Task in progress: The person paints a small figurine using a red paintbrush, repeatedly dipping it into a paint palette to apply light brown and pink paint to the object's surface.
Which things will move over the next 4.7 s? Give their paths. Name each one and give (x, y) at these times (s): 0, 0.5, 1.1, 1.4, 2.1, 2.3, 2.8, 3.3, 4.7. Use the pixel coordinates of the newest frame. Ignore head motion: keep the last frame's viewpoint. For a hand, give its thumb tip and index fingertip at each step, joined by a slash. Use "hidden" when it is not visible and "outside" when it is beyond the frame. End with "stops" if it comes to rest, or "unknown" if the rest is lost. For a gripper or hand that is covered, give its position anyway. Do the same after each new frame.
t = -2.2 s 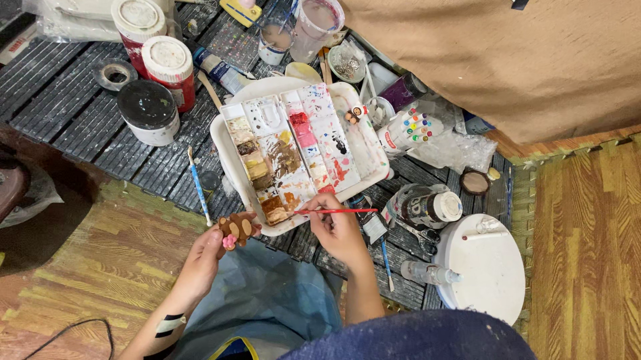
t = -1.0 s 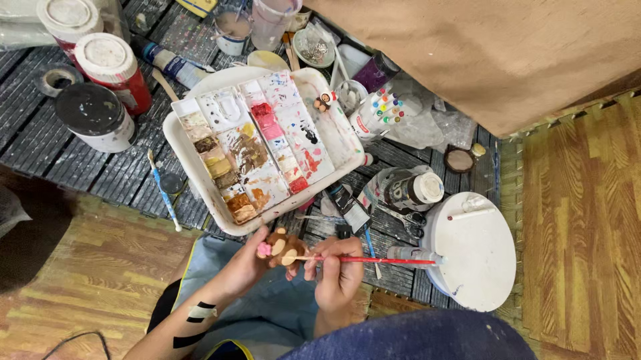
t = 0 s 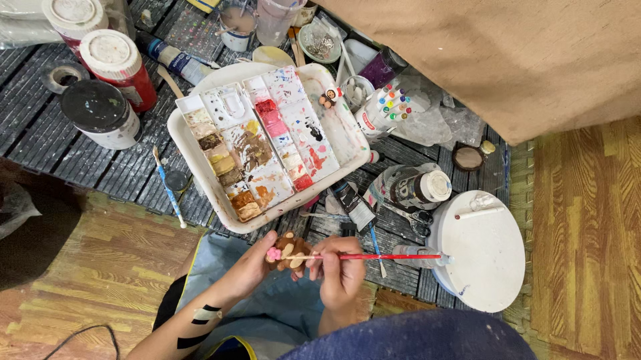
left hand: (273, 231)/(306, 251) (275, 233)/(308, 249) (279, 252)/(311, 229) stops
right hand: (330, 251)/(327, 250) (337, 250)/(331, 249) (349, 257)/(340, 253) (339, 254)/(333, 252) (334, 255)/(328, 252) (334, 253)/(328, 250) (335, 255)/(329, 251) (337, 253)/(332, 250) (348, 254)/(338, 253)

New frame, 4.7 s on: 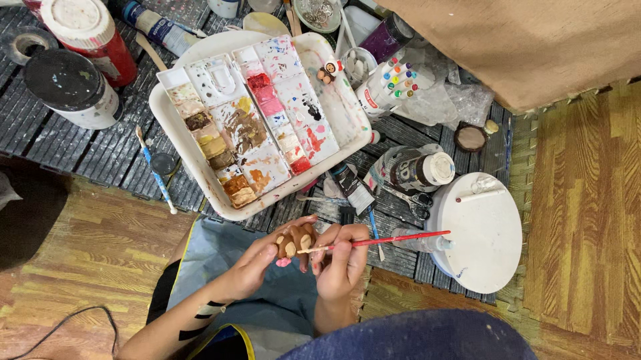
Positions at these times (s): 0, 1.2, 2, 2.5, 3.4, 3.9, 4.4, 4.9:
red paintbrush: (375, 241) (360, 230) (373, 234) (357, 276) (364, 274) (363, 276) (365, 277) (369, 276)
left hand: (274, 245)/(309, 220) (269, 220)/(294, 250) (269, 221)/(298, 250) (264, 244)/(302, 212) (271, 247)/(302, 212) stops
right hand: (347, 243)/(336, 242) (319, 234)/(314, 233) (337, 232)/(331, 231) (327, 259)/(335, 255) (326, 258)/(335, 256) (323, 255)/(333, 254) (324, 258)/(333, 254) (330, 256)/(335, 255)

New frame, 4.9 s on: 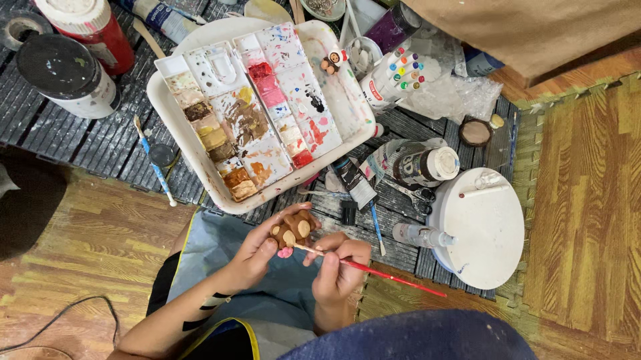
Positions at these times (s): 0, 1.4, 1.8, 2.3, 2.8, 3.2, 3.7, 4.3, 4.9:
brown figurine with pink flower: (291, 232) (293, 233) (291, 233) (276, 239) (260, 234) (264, 248) (215, 262) (211, 263) (258, 240)
red paintbrush: (371, 271) (370, 269) (368, 270) (376, 262) (342, 242) (268, 272) (246, 244) (232, 250) (268, 241)
left hand: (272, 240)/(306, 207) (273, 241)/(307, 208) (273, 241)/(305, 206) (262, 221)/(304, 232) (234, 212)/(284, 233) (244, 224)/(286, 244) (197, 270)/(221, 275) (190, 273)/(239, 249) (243, 234)/(256, 251)
right hand: (332, 250)/(337, 250) (335, 252)/(339, 252) (333, 253)/(337, 251) (348, 246)/(352, 246) (333, 204)/(330, 193) (292, 246)/(298, 216) (387, 232)/(397, 224) (382, 204)/(386, 200) (408, 228)/(411, 225)

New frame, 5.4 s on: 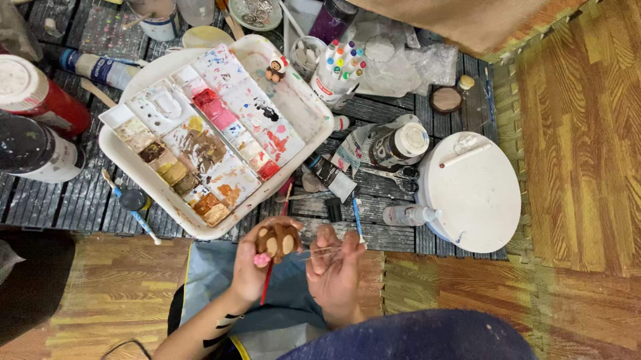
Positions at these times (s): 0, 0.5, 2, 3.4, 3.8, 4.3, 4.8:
brown figurine with pink flower: (276, 243) (285, 250) (230, 263) (235, 264) stops
red paintbrush: (275, 245) (279, 241) (231, 245) (236, 246) stops
metal sculpting tool: (335, 249) (341, 263) (356, 237) (356, 244) (366, 263) (359, 258) (350, 257)
left hand: (253, 239)/(293, 224) (261, 255)/(298, 229) (228, 271)/(244, 237) (240, 266)/(250, 240) (218, 272)/(249, 239) (209, 281)/(250, 239) (231, 274)/(249, 240)
right hand: (359, 248)/(343, 251) (324, 269)/(344, 256) (346, 235)/(362, 219) (344, 243)/(351, 240) (344, 253)/(357, 250) (354, 263)/(354, 261) (353, 265)/(352, 261)

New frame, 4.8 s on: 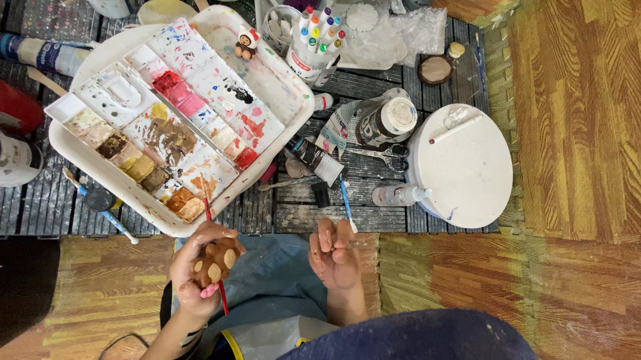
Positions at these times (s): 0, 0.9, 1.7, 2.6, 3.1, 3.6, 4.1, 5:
brown figurine with pink flower: (214, 264) (233, 262) (238, 266) (239, 265) (240, 265) (240, 264) (240, 263) (230, 254)
red paintbrush: (214, 245) (225, 251) (226, 250) (223, 248) (223, 247) (224, 248) (224, 248) (237, 254)
metal sculpting tool: (337, 246) (290, 279) (284, 283) (287, 276) (287, 278) (288, 275) (291, 272) hidden
left hand: (209, 275)/(230, 236) (207, 283)/(250, 234) (218, 288)/(253, 237) (228, 288)/(247, 235) (232, 286)/(250, 236) (231, 287)/(252, 235) (229, 287)/(252, 235) (188, 241)/(258, 237)
right hand: (340, 254)/(339, 249) (268, 287)/(282, 268) (258, 282)/(272, 269) (263, 276)/(276, 267) (259, 281)/(273, 268) (262, 277)/(275, 267) (270, 272)/(279, 265) (327, 174)/(347, 164)

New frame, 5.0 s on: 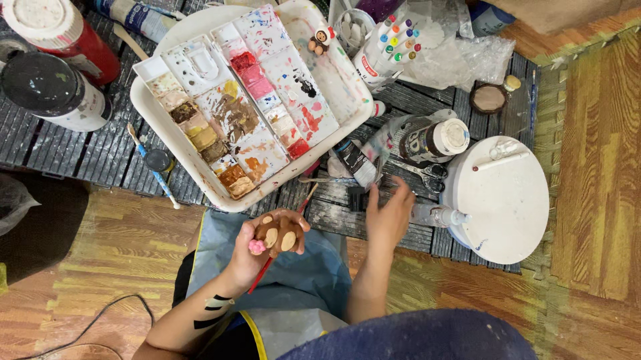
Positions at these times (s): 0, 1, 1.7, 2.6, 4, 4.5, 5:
brown figurine with pink flower: (276, 236) (278, 233) (298, 244) (298, 244) (302, 246) (301, 244) (302, 229)
red paintbrush: (283, 238) (362, 193) (376, 227) (375, 229) (381, 229) (380, 231) (394, 229)
left hand: (244, 216)/(302, 226) (248, 208)/(303, 227) (278, 221)/(318, 244) (284, 220)/(318, 243) (287, 223)/(320, 246) (287, 222)/(319, 245) (279, 219)/(321, 217)
right hand: (375, 180)/(397, 173) (369, 187)/(374, 182) (350, 229)/(346, 230) (351, 232)/(345, 231) (357, 229)/(349, 228) (355, 229)/(348, 229) (389, 226)/(381, 221)

